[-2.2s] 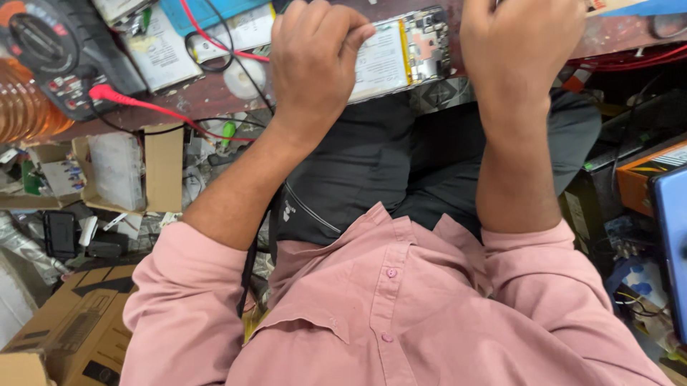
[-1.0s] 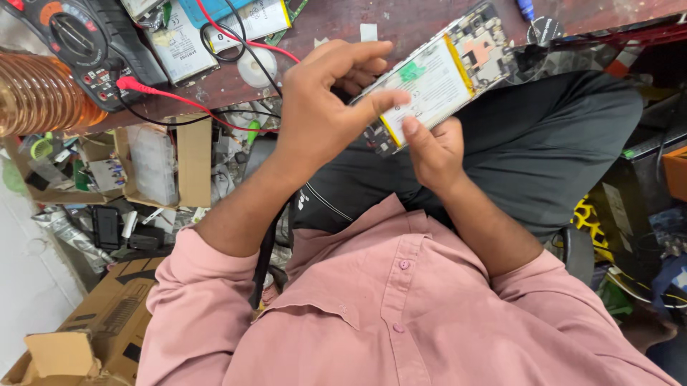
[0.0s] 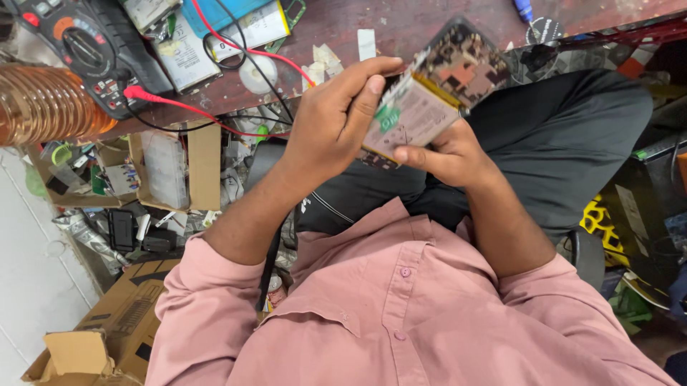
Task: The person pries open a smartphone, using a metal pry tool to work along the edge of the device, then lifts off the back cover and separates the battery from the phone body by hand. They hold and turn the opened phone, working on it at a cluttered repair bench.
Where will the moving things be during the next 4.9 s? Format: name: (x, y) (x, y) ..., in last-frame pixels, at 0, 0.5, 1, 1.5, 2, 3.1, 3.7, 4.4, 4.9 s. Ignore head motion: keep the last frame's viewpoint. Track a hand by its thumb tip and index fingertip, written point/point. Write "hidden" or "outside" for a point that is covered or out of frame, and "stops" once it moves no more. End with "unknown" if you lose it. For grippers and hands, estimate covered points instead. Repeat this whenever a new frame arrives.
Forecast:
opened smartphone body: (426, 99) (408, 112) (410, 112) (403, 112) (397, 112) (395, 102) (394, 101) (388, 94) (397, 103)
white phone battery with yellow edges and green tab: (410, 118) (396, 129) (399, 130) (394, 132) (392, 129) (385, 118) (386, 118) (380, 115) (391, 124)
phone motherboard with copper shield: (464, 66) (425, 92) (426, 93) (414, 85) (414, 89) (412, 83) (406, 79) (401, 70) (412, 70)
left hand: (385, 94)/(380, 71) (376, 104)/(368, 97) (381, 103)/(365, 97) (373, 94)/(356, 85) (365, 101)/(359, 83) (362, 88)/(351, 78) (359, 78)/(347, 74) (348, 67)/(338, 64) (355, 73)/(353, 67)
right hand: (400, 154)/(388, 126) (380, 159)/(379, 129) (383, 159)/(380, 130) (386, 164)/(378, 135) (379, 158)/(373, 128) (372, 143)/(370, 111) (371, 140)/(379, 125) (375, 140)/(371, 125) (400, 155)/(383, 118)

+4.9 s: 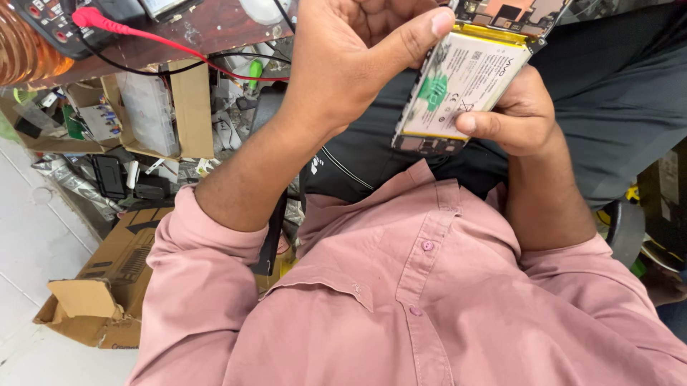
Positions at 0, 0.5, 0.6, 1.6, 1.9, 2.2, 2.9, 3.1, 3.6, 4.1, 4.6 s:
opened smartphone body: (478, 59) (467, 57) (465, 55) (495, 54) (392, 118) (382, 144) (349, 164) (354, 162) (539, 68) (502, 71) (479, 54)
white phone battery with yellow edges and green tab: (465, 86) (455, 92) (453, 89) (481, 74) (396, 138) (390, 155) (379, 187) (387, 187) (635, 103) (628, 45) outside
phone motherboard with copper shield: (509, 13) (487, 1) outside (515, 12) (396, 92) (386, 132) (341, 127) (351, 129) outside (526, 1) outside
left hand: (440, 16)/(436, 5) (411, 32)/outside outside/(495, 7) (473, 41)/outside (374, 133)/(404, 86) (369, 160)/(379, 132) (311, 147)/(368, 139) (310, 155)/(371, 142) (480, 31)/(537, 26) (420, 17)/(557, 52) (396, 25)/(513, 1)
right hand: (463, 123)/(443, 73) (464, 127)/(438, 90) (460, 120)/(432, 86) (451, 112)/(456, 146) (384, 182)/(403, 188) (375, 209)/(390, 215) (385, 201)/(405, 215) (400, 207)/(420, 213) (665, 122)/outside (663, 37)/outside outside

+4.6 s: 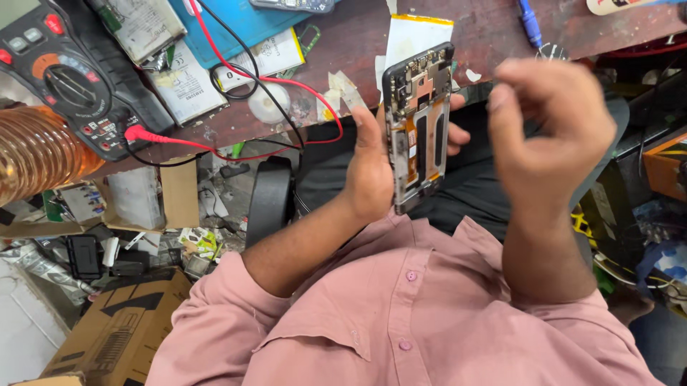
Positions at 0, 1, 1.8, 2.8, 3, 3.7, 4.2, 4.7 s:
opened smartphone body: (419, 129) (382, 128) (365, 109) (366, 106) (373, 114) (389, 128) (431, 128) (443, 122)
phone motherboard with copper shield: (420, 81) (380, 102) (365, 87) (368, 90) (373, 94) (397, 89) (416, 86) (424, 84)
left hand: (354, 114)/(437, 90) (347, 134)/(387, 100) (353, 125)/(366, 89) (349, 129)/(370, 92) (357, 136)/(375, 90) (361, 103)/(411, 92) (368, 84)/(462, 100) (375, 105)/(461, 94)
right hand: (497, 84)/(503, 71) (404, 145)/(413, 134) (400, 148)/(401, 134) (414, 154)/(412, 143) (410, 156)/(410, 142) (438, 187)/(456, 152) (487, 198)/(511, 174) (421, 186)/(457, 164)

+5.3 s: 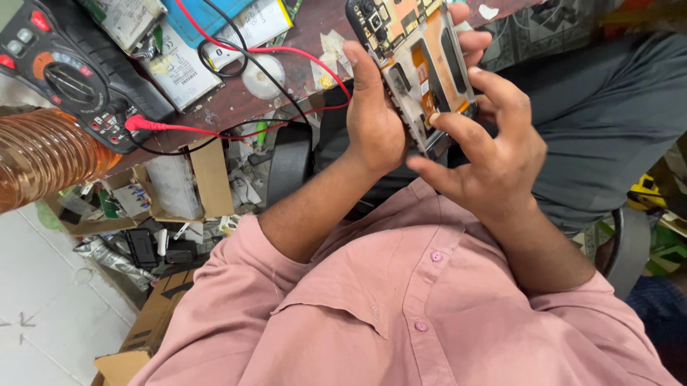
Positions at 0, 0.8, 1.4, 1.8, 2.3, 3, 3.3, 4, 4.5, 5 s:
opened smartphone body: (416, 66) (500, 84) (460, 115) (458, 117) (461, 116) (465, 120) (466, 112) (477, 97) (480, 101) (472, 99)
phone motherboard with copper shield: (395, 19) (518, 76) (495, 62) (481, 62) (485, 62) (486, 76) (484, 65) (490, 67) (493, 72) (485, 66)
left hand: (338, 51)/(446, 31) (442, 129)/(493, 56) (416, 65)/(488, 71) (426, 68)/(487, 76) (426, 58)/(496, 71) (438, 71)/(500, 78) (428, 76)/(485, 72) (450, 106)/(481, 63) (456, 104)/(484, 71) (452, 89)/(480, 65)
right hand: (405, 154)/(445, 110) (489, 88)/(534, 62) (513, 78)/(542, 56) (516, 62)/(525, 52) (524, 57)/(528, 54) (518, 57)/(525, 51) (509, 82)/(569, 39) (492, 84)/(547, 49) (491, 86)/(547, 57) (489, 89)/(554, 51)

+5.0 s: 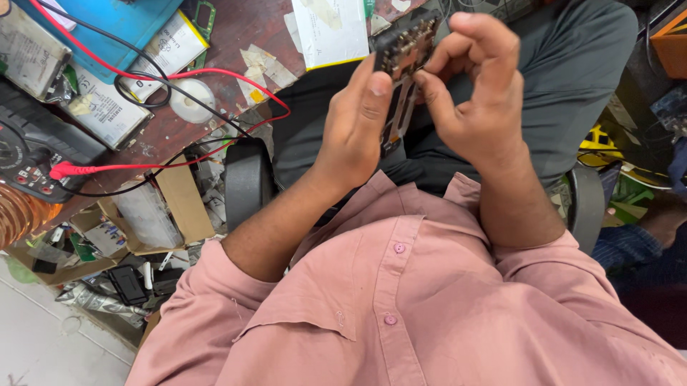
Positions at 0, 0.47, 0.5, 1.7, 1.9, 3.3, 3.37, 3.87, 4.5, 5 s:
opened smartphone body: (403, 86) (409, 80) (413, 76) (420, 81) (423, 84) (402, 91) (404, 87) (407, 96) (407, 78) (373, 87)
phone motherboard with copper shield: (409, 50) (417, 59) (419, 59) (426, 72) (427, 77) (410, 61) (412, 61) (430, 55) outside outside
left hand: (377, 79)/(406, 50) (386, 101)/(411, 55) (390, 104)/(411, 53) (395, 110)/(417, 63) (394, 116)/(415, 69) (373, 97)/(406, 68) (377, 99)/(404, 64) (373, 66)/(426, 50) (354, 20)/(436, 21) (290, 42)/(400, 22)
right hand: (422, 72)/(469, 26) (439, 70)/outside (438, 69)/outside (441, 71)/outside (442, 70)/outside (414, 71)/(453, 18) (415, 70)/(452, 20) (466, 42)/(482, 35) outside outside

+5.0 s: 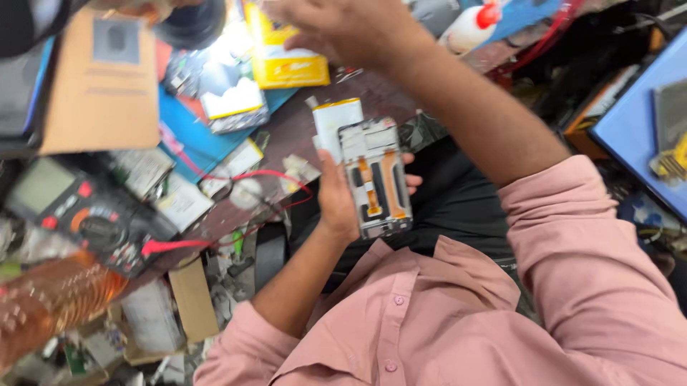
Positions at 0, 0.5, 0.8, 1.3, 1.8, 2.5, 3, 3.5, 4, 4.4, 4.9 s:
opened smartphone body: (376, 178) (369, 177) (381, 177) (446, 147) (410, 154) (410, 158) (408, 156) (388, 145) (404, 153) (422, 168) (383, 151)
phone motherboard with copper shield: (327, 11) outside outside hidden hidden hidden hidden hidden hidden hidden hidden
left hand: (315, 152)/(389, 135) (324, 166)/(382, 146) (352, 182)/(372, 144) (425, 237)/(433, 188) (385, 180)/(367, 145) (408, 182)/(385, 151) (398, 186)/(383, 155) (377, 174)/(359, 149) (397, 188)/(384, 163) (411, 201)/(405, 165) (373, 175)/(348, 145)
right hand: (300, 39)/(288, 8) (429, 167)/(441, 126) (383, 234)/(411, 156) (498, 182)/(433, 157) (424, 206)/(429, 155) (414, 194)/(433, 150) (413, 197)/(456, 146) (419, 206)/(492, 126) (411, 208)/(452, 163) (420, 212)/(432, 179) (422, 217)/(424, 202)

